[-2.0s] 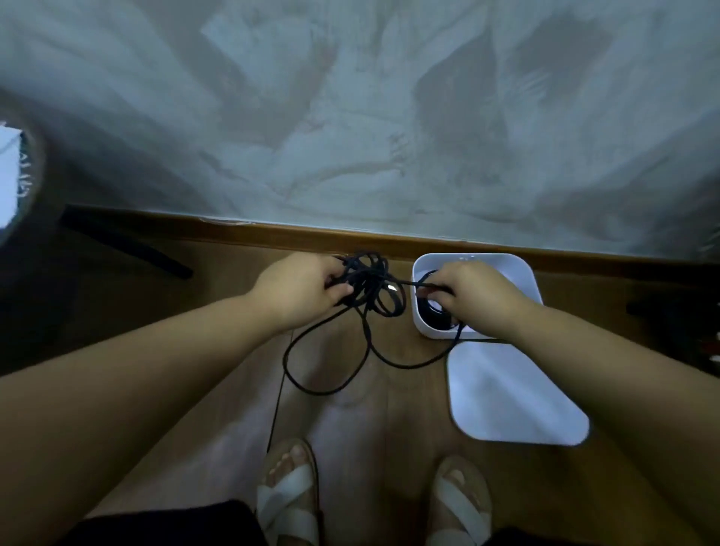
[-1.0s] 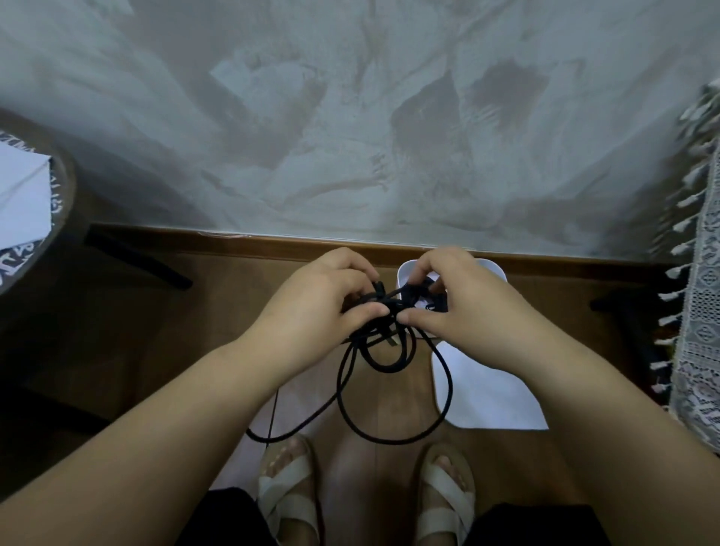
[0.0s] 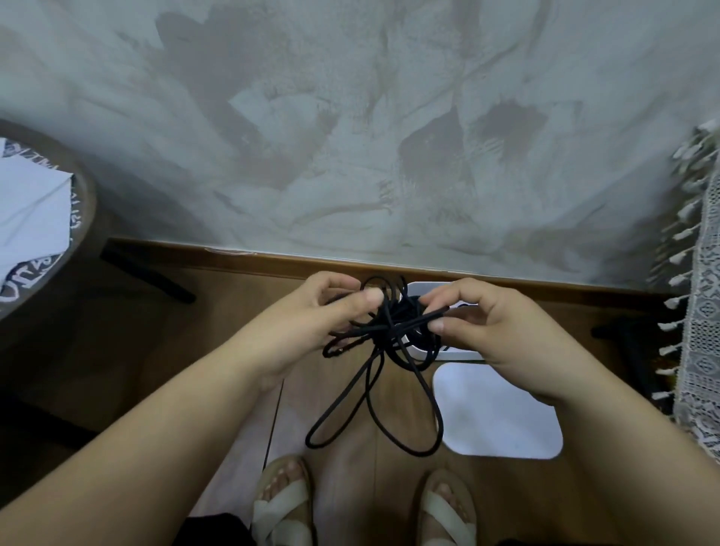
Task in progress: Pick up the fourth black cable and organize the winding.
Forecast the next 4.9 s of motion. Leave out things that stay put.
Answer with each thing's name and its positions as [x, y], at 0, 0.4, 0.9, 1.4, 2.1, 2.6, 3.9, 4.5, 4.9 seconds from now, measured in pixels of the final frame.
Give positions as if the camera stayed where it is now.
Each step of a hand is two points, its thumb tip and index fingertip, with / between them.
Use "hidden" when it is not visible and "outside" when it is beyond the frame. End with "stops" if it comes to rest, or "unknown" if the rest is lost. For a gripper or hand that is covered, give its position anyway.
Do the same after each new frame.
black USB cable: [390, 326] [388, 322] [382, 317] [366, 309] [358, 352] [403, 452] [408, 439] [362, 413] [438, 462]
left hand: [386, 296]/[371, 287] [366, 311]/[373, 292] [355, 297]/[360, 283] [341, 286]/[346, 277] [346, 305]/[340, 295] [393, 295]/[387, 291] [359, 279]/[371, 315] [333, 245]/[362, 257] [384, 327]/[371, 343]
right hand: [426, 322]/[422, 318] [436, 321]/[420, 319] [415, 326]/[420, 335] [399, 338]/[406, 297] [412, 267]/[392, 283] [387, 287]/[391, 315] [375, 305]/[370, 333] [372, 329]/[369, 348] [348, 377]/[362, 390]

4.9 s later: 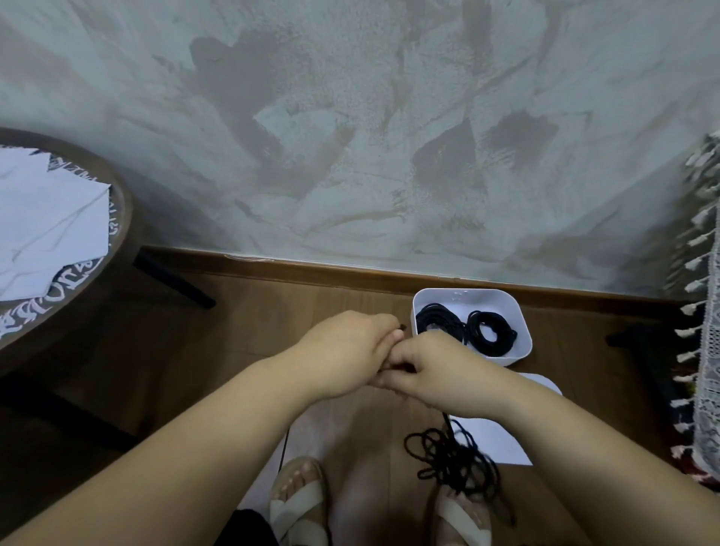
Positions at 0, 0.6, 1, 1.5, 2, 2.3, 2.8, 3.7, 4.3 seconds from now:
black USB cable: [454, 456] [378, 397] [363, 378] [384, 363] [390, 348] [393, 371] [401, 351] [390, 372] [402, 389]
left hand: [401, 326]/[389, 343] [387, 280]/[375, 316] [390, 259]/[354, 293] [347, 225]/[338, 265] [380, 282]/[376, 317] [438, 306]/[424, 334] [351, 286]/[366, 317] [398, 257]/[390, 296] [360, 241]/[378, 261]
right hand: [368, 374]/[381, 387] [397, 341]/[395, 324] [397, 349]/[392, 324] [406, 286]/[394, 287] [411, 302]/[378, 292] [399, 312]/[367, 295] [443, 247]/[444, 279] [411, 265]/[396, 279] [376, 338]/[378, 360]

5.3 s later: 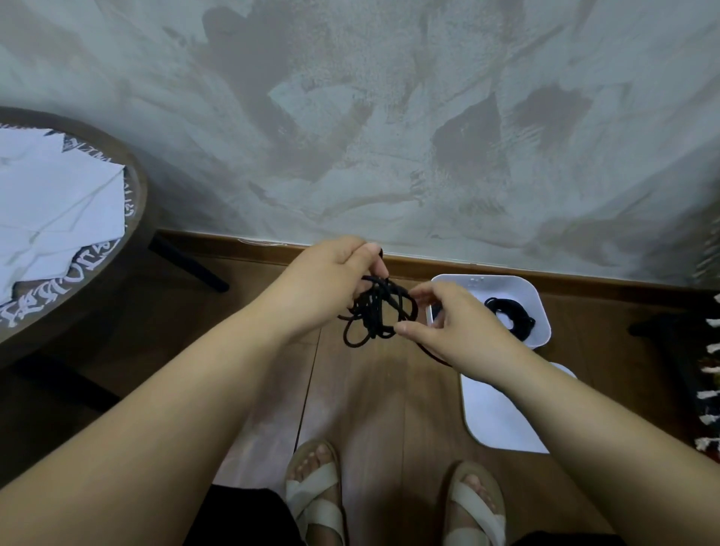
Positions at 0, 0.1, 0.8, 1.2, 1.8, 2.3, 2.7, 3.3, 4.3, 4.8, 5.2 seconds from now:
black USB cable: [378, 306] [379, 311] [421, 297] [424, 299] [420, 287] [420, 298] [403, 305] [432, 347] [408, 322] [435, 337] [419, 370]
left hand: [375, 238]/[388, 272] [383, 236]/[396, 272] [355, 255]/[340, 277] [353, 247]/[339, 270] [397, 278]/[385, 309] [404, 300]/[408, 327] [399, 278]/[394, 314] [442, 303]/[413, 338] [384, 270]/[386, 304] [357, 252]/[384, 242] [424, 247]/[428, 284]
right hand: [392, 321]/[404, 287] [387, 326]/[398, 273] [420, 287]/[444, 283] [424, 280]/[436, 280] [407, 291]/[424, 276] [415, 288]/[422, 266] [409, 294]/[393, 284] [419, 327]/[427, 320] [441, 263]/[422, 299] [442, 254]/[430, 275] [433, 255]/[424, 274]

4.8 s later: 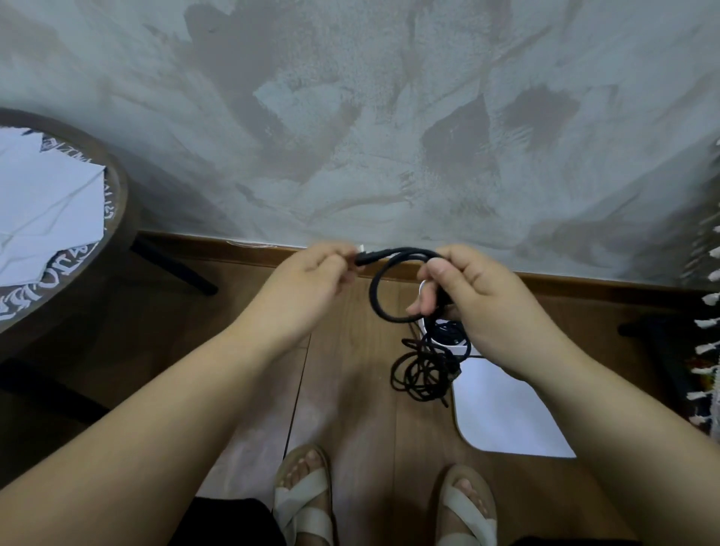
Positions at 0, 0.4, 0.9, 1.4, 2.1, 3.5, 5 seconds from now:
black USB cable: [422, 343] [404, 379] [386, 318] [364, 355] [365, 336] [383, 363] [436, 404]
left hand: [342, 256]/[370, 245] [409, 250]/[413, 289] [383, 230]/[380, 270] [370, 239]/[368, 274] [365, 238]/[346, 279] [385, 244]/[388, 262] [399, 284]/[386, 317]
right hand: [428, 257]/[416, 279] [419, 259]/[409, 279] [405, 335]/[394, 316] [437, 320]/[412, 335] [382, 319]/[375, 319] [426, 245]/[413, 272] [384, 317]/[392, 317]

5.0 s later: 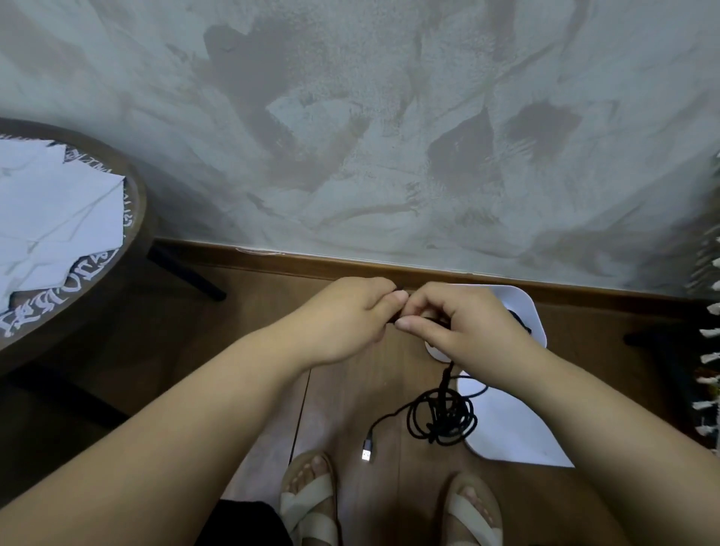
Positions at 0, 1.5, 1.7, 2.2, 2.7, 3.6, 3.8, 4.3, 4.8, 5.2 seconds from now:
black USB cable: [442, 408] [409, 348] [401, 343] [392, 339] [393, 309] [410, 291] [403, 287] [398, 291] [409, 313] [412, 318]
left hand: [406, 291]/[393, 323] [355, 234]/[355, 274] [377, 252]/[382, 289] [383, 262]/[372, 298] [364, 243]/[359, 276] [361, 227]/[360, 264] [349, 253]/[342, 290] [378, 235]/[365, 271] [378, 292]/[348, 318] [346, 252]/[340, 287]
right hand: [392, 322]/[400, 323] [419, 306]/[408, 304] [425, 301]/[404, 308] [395, 322]/[399, 307] [425, 276]/[434, 251] [439, 265]/[431, 271] [438, 267]/[432, 270] [402, 298]/[411, 289] [414, 284]/[415, 285] [418, 303]/[412, 299]

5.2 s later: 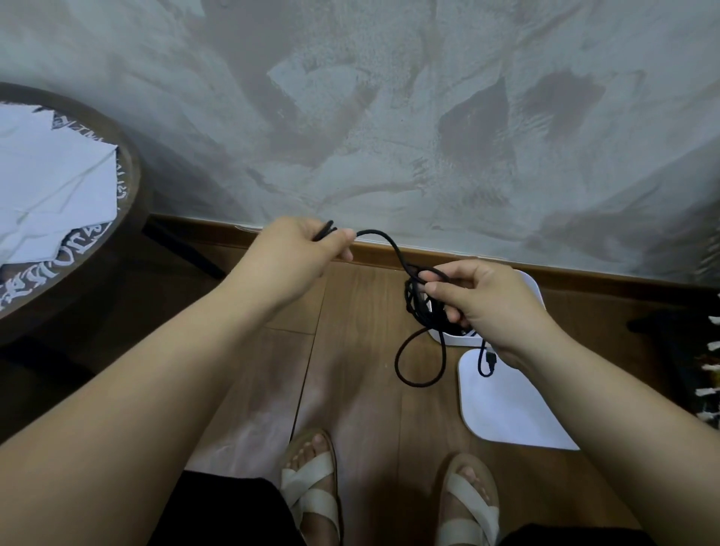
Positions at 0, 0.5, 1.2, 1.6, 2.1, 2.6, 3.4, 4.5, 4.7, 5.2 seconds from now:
black USB cable: [421, 298] [424, 301] [408, 285] [409, 297] [363, 332] [434, 336] [429, 311] [414, 269] [436, 258] [410, 290]
left hand: [353, 228]/[346, 264] [362, 279]/[362, 291] [371, 206]/[368, 241] [399, 218]/[392, 253] [386, 180]/[384, 218] [393, 226]/[404, 267] [416, 263]/[407, 293] [418, 260]/[415, 292] [376, 252]/[380, 285] [411, 275]/[416, 290]
right hand: [427, 284]/[420, 279] [421, 284]/[417, 284] [438, 286]/[418, 286] [442, 265]/[446, 215] [377, 315]/[355, 298] [434, 253]/[425, 253] [441, 244]/[432, 246] [433, 273]/[423, 268] [458, 263]/[449, 252] [417, 276]/[404, 275]

